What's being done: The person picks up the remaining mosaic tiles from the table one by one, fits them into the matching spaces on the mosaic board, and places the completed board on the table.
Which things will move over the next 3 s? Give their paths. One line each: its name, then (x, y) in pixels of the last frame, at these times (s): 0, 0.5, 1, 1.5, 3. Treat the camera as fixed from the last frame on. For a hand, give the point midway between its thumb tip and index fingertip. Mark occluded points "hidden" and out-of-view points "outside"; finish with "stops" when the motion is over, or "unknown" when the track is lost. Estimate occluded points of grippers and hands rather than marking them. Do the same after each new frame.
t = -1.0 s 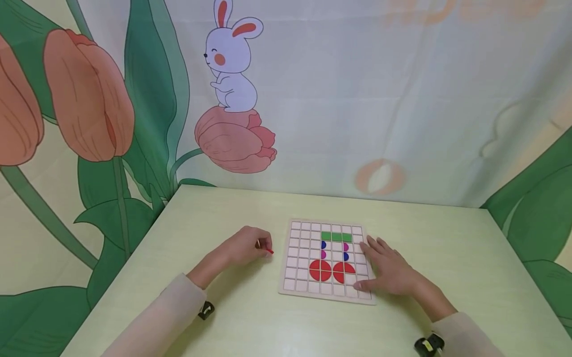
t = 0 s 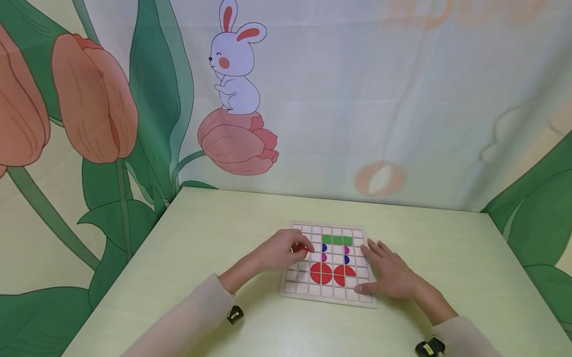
red quarter-circle mosaic tile: (307, 249) (326, 266) (346, 275) (345, 281) (349, 284)
left hand: (307, 246) (322, 259) (343, 264) (343, 268) (345, 272)

